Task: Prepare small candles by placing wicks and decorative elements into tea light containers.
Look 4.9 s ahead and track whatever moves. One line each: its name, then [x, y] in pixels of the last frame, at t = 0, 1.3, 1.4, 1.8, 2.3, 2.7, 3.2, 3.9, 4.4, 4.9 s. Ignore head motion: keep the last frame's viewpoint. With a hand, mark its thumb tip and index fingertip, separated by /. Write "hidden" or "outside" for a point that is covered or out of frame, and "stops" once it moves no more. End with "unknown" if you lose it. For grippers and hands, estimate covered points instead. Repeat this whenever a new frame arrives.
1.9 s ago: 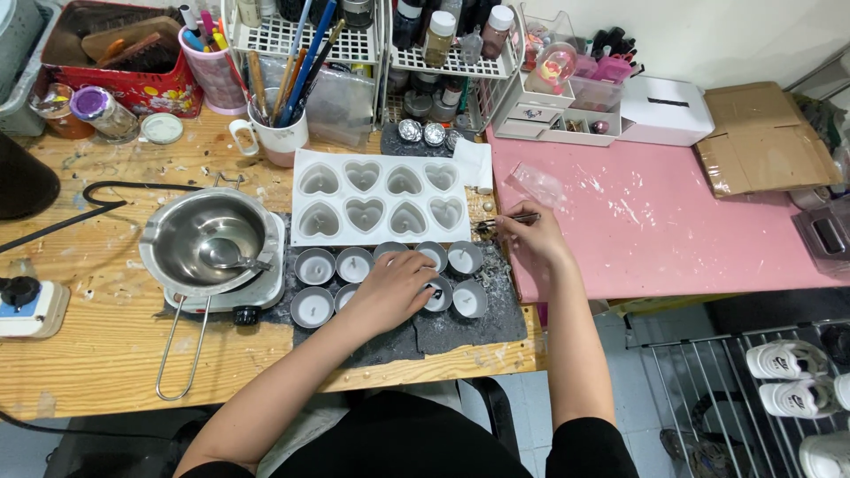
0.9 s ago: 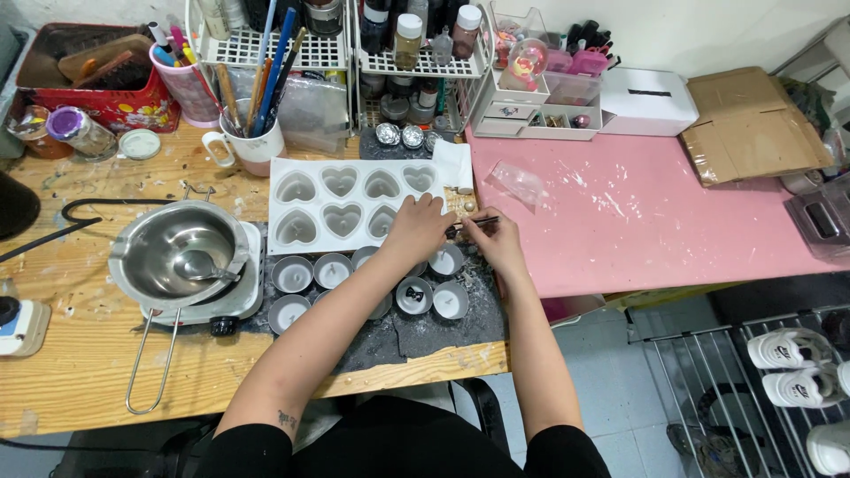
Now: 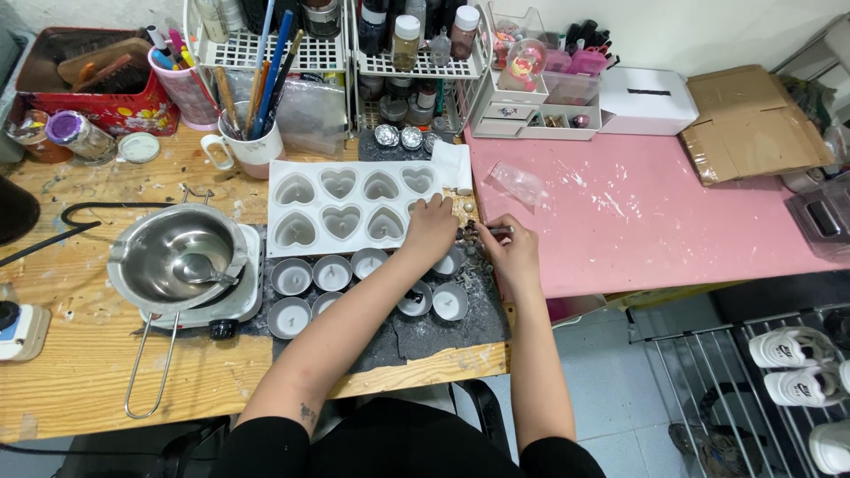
metal tweezers: [494, 230] [452, 306] [444, 310] [432, 318] [411, 328] [405, 298] [388, 295] [387, 299] [382, 308] [379, 312]
black flower charm: [470, 226] [385, 306] [376, 313] [359, 326] [333, 346] [345, 306] [339, 307] [340, 304] [343, 304] [349, 302]
left hand: [448, 232]/[446, 229] [384, 311]/[390, 298] [376, 318]/[382, 305] [354, 354]/[344, 310] [350, 357]/[347, 323] [343, 334]/[329, 298] [349, 332]/[335, 304] stops
right hand: [479, 227]/[488, 229] [449, 303]/[458, 300] [442, 305]/[450, 303] [429, 310]/[437, 309] [410, 318]/[418, 318] [403, 291]/[416, 292] [380, 290]/[392, 288] [375, 293]/[390, 292] [368, 306]/[376, 304] [364, 310]/[375, 308]

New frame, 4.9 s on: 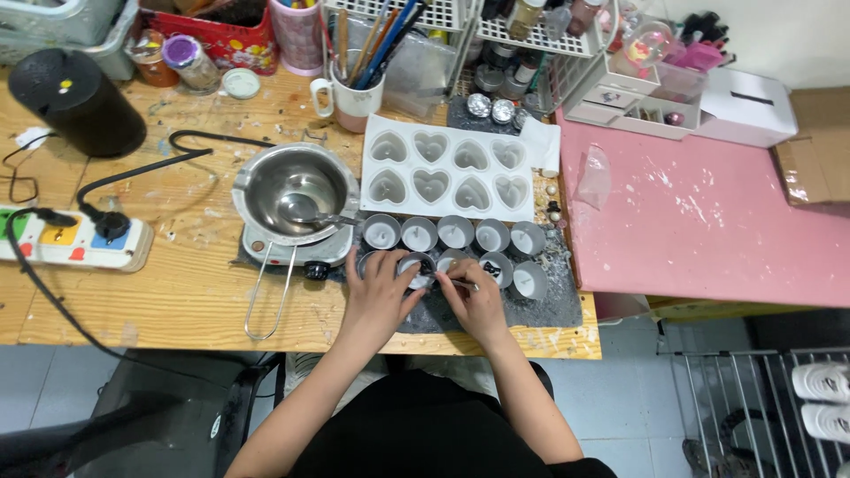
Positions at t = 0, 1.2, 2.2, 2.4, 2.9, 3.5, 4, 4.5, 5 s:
metal tweezers: [456, 281] [584, 246] [589, 254] [590, 254] [590, 253] [560, 250] [561, 250] [606, 253] [584, 228]
left hand: [420, 295]/[415, 267] [508, 303]/[509, 276] [529, 290]/[531, 253] [531, 290]/[533, 252] [530, 289]/[533, 252] [531, 284]/[523, 237] [539, 273]/[525, 242] [538, 272]/[522, 244] [542, 275]/[522, 234]
right hand: [440, 277]/[452, 277] [577, 241]/[587, 247] [581, 245]/[589, 252] [581, 245]/[592, 253] [585, 245]/[592, 253] [557, 246]/[568, 247] [551, 247]/[562, 247] [592, 247]/[601, 253] [577, 226]/[589, 228]

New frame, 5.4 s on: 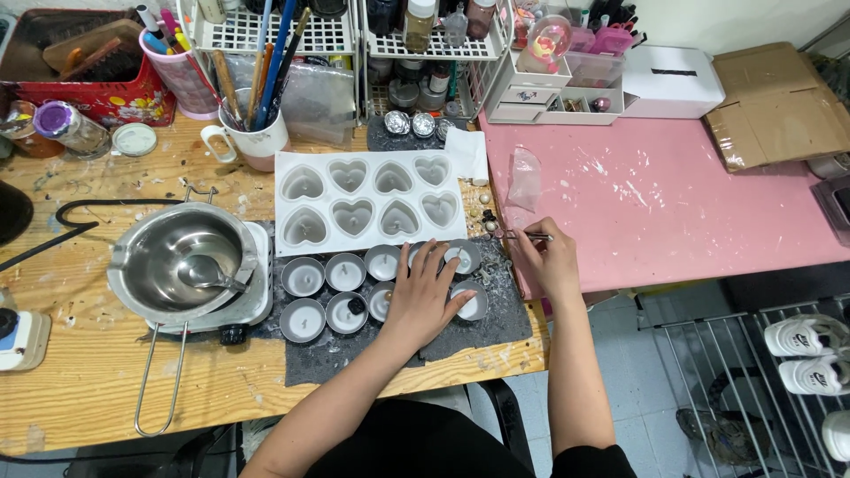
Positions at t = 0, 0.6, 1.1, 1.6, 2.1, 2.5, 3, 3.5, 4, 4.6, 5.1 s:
metal tweezers: [525, 236] [521, 299] [506, 301] [505, 301] [558, 277] [522, 224] [512, 219] [499, 211] [493, 219] [491, 222] [500, 219]
pink charm: [499, 235] [480, 297] [477, 302] [476, 302] hidden hidden hidden hidden hidden hidden hidden
left hand: [473, 295]/[453, 259] [468, 333]/[467, 294] [471, 334]/[471, 298] [470, 328]/[471, 299] [469, 327]/[470, 299] [473, 331]/[471, 301] [475, 332]/[470, 301] [474, 329]/[470, 299] stops
right hand: [517, 232]/[529, 234] [516, 297]/[525, 294] [495, 300]/[507, 295] [493, 299]/[506, 295] [543, 273]/[551, 276] [513, 219]/[525, 223] [507, 215]/[517, 218] [493, 205]/[503, 212] [482, 214]/[492, 218] [479, 221]/[490, 220] [492, 213]/[506, 219]

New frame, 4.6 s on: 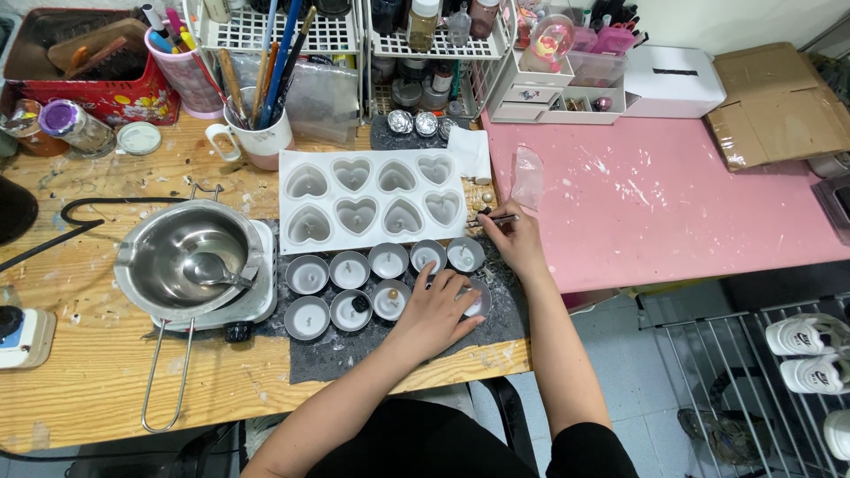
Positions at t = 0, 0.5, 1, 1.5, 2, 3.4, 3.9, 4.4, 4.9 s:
metal tweezers: [494, 219] [503, 217] [503, 217] [492, 217] [497, 216] [530, 264] [508, 281] [510, 294] [513, 300]
left hand: [481, 322]/[473, 295] [482, 322]/[474, 295] [471, 286]/[464, 262] [463, 242]/[459, 217] [460, 244]/[458, 219] [463, 249]/[462, 234] [441, 271]/[445, 262] [444, 302]/[458, 279] [447, 311]/[461, 291]
right hand: [482, 218]/[493, 218] [495, 210]/[509, 216] [494, 212]/[504, 216] [488, 214]/[497, 215] [490, 209]/[501, 213] [522, 254]/[532, 259] [513, 277]/[525, 280] [512, 288]/[523, 289] [517, 293]/[526, 296]

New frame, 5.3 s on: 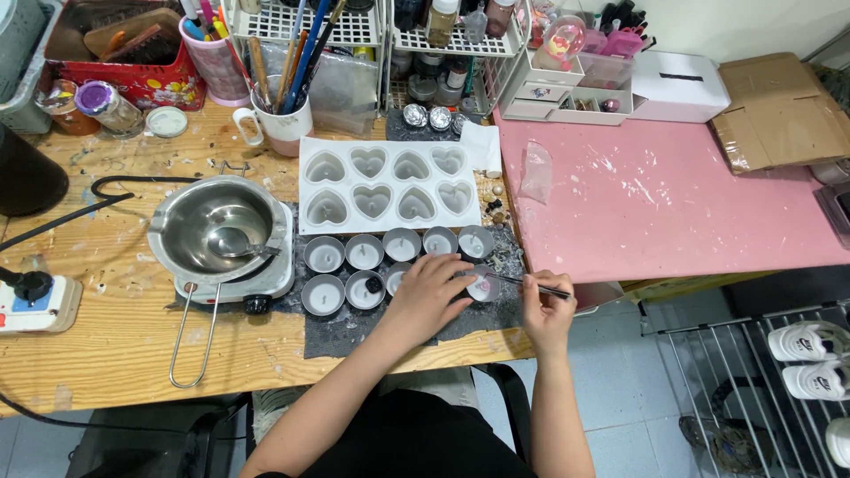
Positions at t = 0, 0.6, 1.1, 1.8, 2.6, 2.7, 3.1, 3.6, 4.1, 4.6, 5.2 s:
metal tweezers: [526, 284] [515, 284] [542, 235] [549, 231] [435, 247] [430, 247] [431, 241] [491, 225] [538, 201] [521, 193] [493, 238]
black bow charm: [494, 204] [494, 204] [494, 204] [494, 204] [494, 204] [494, 204] [494, 204] [494, 204] [494, 204] [494, 203] [440, 242]
left hand: [468, 305]/[472, 279] [472, 306]/[474, 275] [469, 305]/[472, 279] [421, 257]/[420, 238] [382, 255]/[392, 236] [388, 262]/[396, 242] [399, 268]/[400, 250] [406, 270]/[407, 252] [412, 268]/[409, 244] [407, 262]/[402, 232] [338, 323]/[339, 309]
right hand: [528, 278]/[537, 283] [516, 278]/[523, 283] [537, 227]/[545, 229] [537, 226]/[545, 231] [430, 247]/[437, 241] [423, 248]/[432, 243] [421, 245]/[433, 239] [476, 223]/[486, 224] [534, 195]/[544, 200] [516, 190]/[526, 194] [486, 231]/[495, 235]

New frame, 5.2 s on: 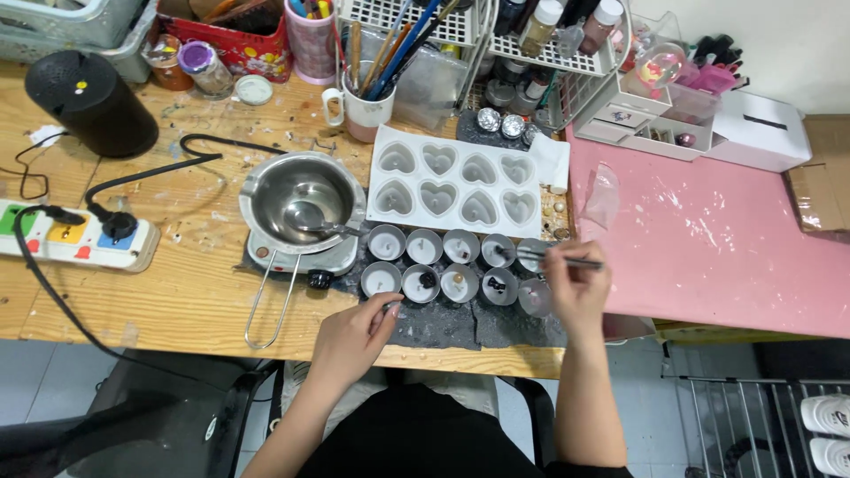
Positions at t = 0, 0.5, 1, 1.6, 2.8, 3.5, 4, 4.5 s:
metal tweezers: [560, 259] [459, 246] [465, 240] [458, 246] [619, 237] [577, 231] stops
black bow charm: [505, 252] [428, 253] [428, 255] [434, 256] hidden [430, 255] stops
left hand: [396, 314]/[397, 300] [401, 322]/[396, 292] [418, 288]/[419, 268] [429, 280]/[425, 262] [431, 280]/[436, 253] [416, 308]/[425, 295] [417, 307]/[425, 295] [422, 302]/[431, 289]
right hand: [555, 251]/[562, 256] [453, 249]/[459, 243] [455, 248]/[461, 241] [450, 248]/[460, 244] [614, 227]/[620, 236] [572, 225]/[583, 233] stops

